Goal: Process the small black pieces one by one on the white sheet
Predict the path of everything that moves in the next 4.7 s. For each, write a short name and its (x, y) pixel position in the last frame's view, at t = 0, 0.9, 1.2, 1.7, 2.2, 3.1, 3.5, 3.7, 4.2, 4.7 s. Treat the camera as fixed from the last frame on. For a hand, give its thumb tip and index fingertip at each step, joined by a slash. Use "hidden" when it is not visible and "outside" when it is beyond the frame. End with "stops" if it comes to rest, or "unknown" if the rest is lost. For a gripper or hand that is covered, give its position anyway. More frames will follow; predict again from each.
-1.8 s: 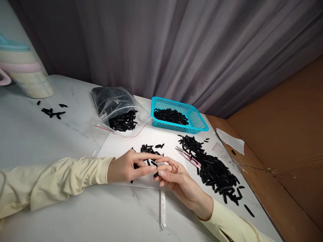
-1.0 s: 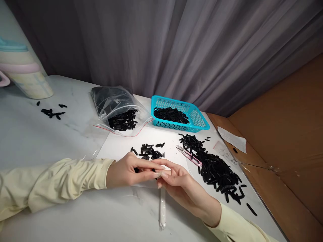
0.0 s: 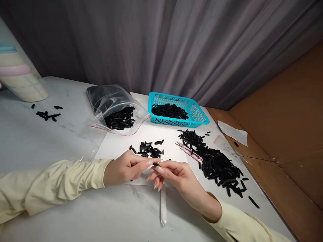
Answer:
left hand: (150, 162)/(159, 169) (147, 164)/(159, 158) (147, 165)/(159, 157) (148, 165)/(161, 158) stops
right hand: (157, 167)/(151, 177) (159, 168)/(150, 176) (160, 167)/(151, 174) (163, 163)/(152, 173) (161, 166)/(153, 173) (161, 167)/(152, 168) (161, 170)/(152, 164) (162, 168)/(152, 163) (162, 167)/(151, 168) (162, 168)/(152, 162)

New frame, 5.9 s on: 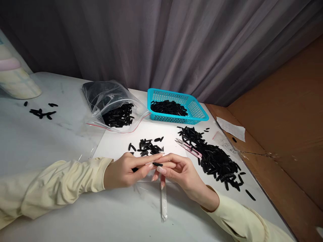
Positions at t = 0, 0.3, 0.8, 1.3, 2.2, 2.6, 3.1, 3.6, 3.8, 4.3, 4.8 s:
small black piece: hidden hidden hidden hidden (164, 160) (163, 160) (159, 166) (158, 164) stops
bunch of small black pieces: (135, 169) (134, 165) (133, 153) (133, 152) (138, 165) hidden hidden hidden hidden (134, 166) (135, 166)
left hand: (148, 165)/(165, 155) (149, 159)/(162, 153) (143, 130)/(158, 145) (144, 130)/(137, 154) (154, 166)/(164, 155) (152, 169)/(164, 159) (152, 171)/(163, 162) (148, 166)/(157, 169) (148, 165)/(159, 167) (149, 162)/(160, 161) (150, 163)/(161, 164)
right hand: (159, 169)/(156, 164) (162, 163)/(159, 160) (163, 119)/(157, 118) (135, 151)/(134, 153) (167, 154)/(167, 158) (165, 154)/(163, 160) (162, 158)/(161, 166) (163, 161)/(159, 166) (163, 162)/(160, 166) (163, 161)/(162, 167) (165, 161)/(163, 166)

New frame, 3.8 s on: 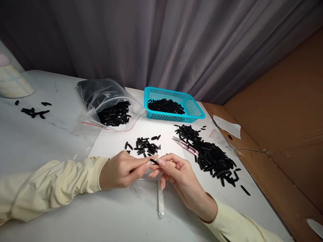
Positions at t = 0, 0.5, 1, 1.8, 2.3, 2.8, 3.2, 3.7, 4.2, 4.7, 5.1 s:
small black piece: (154, 161) (155, 162) (156, 161) (156, 160) (155, 160) (155, 159) (164, 105) hidden hidden hidden hidden
small black piece: hidden hidden hidden hidden hidden hidden hidden hidden (144, 143) (158, 161) (157, 162)
bunch of small black pieces: hidden (131, 164) (131, 164) (131, 164) (131, 164) (131, 158) (123, 143) (130, 150) (133, 148) (137, 164) (136, 168)
left hand: (145, 163)/(156, 165) (145, 160)/(156, 159) (146, 160)/(157, 162) (147, 159)/(154, 164) (148, 160)/(154, 164) (148, 154)/(154, 154) (134, 126)/(142, 132) (136, 135)/(133, 138) (144, 137)/(141, 144) (149, 161)/(158, 157) (150, 162)/(161, 160)
right hand: (159, 159)/(156, 163) (159, 158)/(158, 164) (161, 158)/(160, 163) (160, 156)/(158, 163) (159, 158)/(159, 162) (161, 157)/(162, 156) (161, 111)/(159, 105) (131, 143)/(124, 147) (145, 144)/(140, 145) (165, 161)/(159, 161) (163, 160)/(157, 163)

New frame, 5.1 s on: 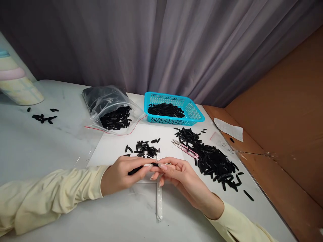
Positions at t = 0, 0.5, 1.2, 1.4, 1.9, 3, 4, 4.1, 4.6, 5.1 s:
small black piece: (155, 165) (156, 166) (157, 160) (170, 119) hidden hidden hidden hidden hidden hidden
bunch of small black pieces: (135, 171) (134, 172) (134, 169) (136, 166) (137, 162) (138, 167) (136, 160) stops
left hand: (149, 165)/(159, 163) (148, 166)/(159, 163) (147, 166)/(157, 155) (148, 164)/(157, 149) (151, 165)/(149, 167) (151, 168)/(160, 162) (152, 160)/(151, 166) (151, 160)/(150, 166) (150, 159)/(151, 164) (148, 161)/(153, 161)
right hand: (161, 163)/(155, 165) (159, 163)/(153, 171) (164, 160)/(160, 159) (171, 120)/(169, 120) (147, 157)/(139, 166) (155, 164)/(158, 169) (157, 158)/(156, 172) (157, 157)/(156, 172) (159, 156)/(157, 173) (158, 160)/(155, 165)

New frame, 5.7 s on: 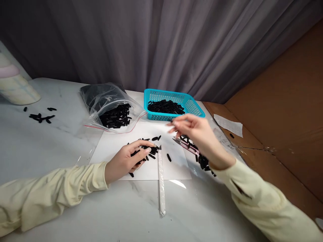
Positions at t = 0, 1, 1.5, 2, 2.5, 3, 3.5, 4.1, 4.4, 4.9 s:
small black piece: hidden (158, 162) (158, 162) (158, 164) (158, 165) (158, 162) (156, 162) (171, 108) hidden hidden
bunch of small black pieces: (135, 154) (137, 161) (135, 169) (135, 168) (136, 168) (135, 168) (135, 167) (137, 160) (139, 162) (136, 167)
left hand: (151, 149)/(154, 148) (151, 157)/(158, 158) (149, 165)/(162, 162) (149, 164)/(152, 172) (149, 164)/(150, 174) (150, 163)/(159, 166) (148, 163)/(159, 162) (153, 159)/(157, 145) (156, 167)/(157, 143) (156, 160)/(155, 158)
right hand: (171, 122)/(172, 123) (162, 159)/(163, 175) (161, 158)/(157, 176) (160, 155)/(164, 188) (159, 158)/(164, 188) (162, 160)/(161, 179) (161, 160)/(157, 173) (172, 108)/(170, 111) (163, 122)/(159, 121) (149, 159)/(144, 166)

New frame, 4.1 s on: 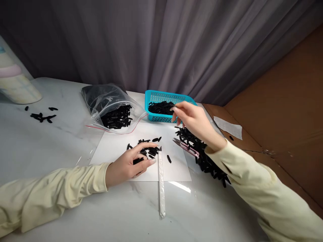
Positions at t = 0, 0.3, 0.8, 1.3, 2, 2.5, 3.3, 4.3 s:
small black piece: hidden hidden hidden (150, 155) (157, 157) (157, 164) (157, 160) (157, 157)
bunch of small black pieces: (138, 161) (140, 163) (137, 168) (139, 159) (139, 158) (141, 161) (137, 160) (136, 160)
left hand: (154, 160)/(158, 146) (157, 168)/(158, 145) (158, 161)/(156, 160) (155, 146)/(150, 160) (158, 158)/(151, 159) (159, 164)/(152, 162) (153, 161)/(158, 158) (152, 159)/(156, 158)
right hand: (173, 110)/(171, 113) (164, 124)/(161, 122) (151, 160)/(145, 167) (154, 153)/(152, 156) (161, 158)/(157, 158) (158, 160)/(157, 164) (160, 161)/(164, 157) (162, 154)/(158, 162)

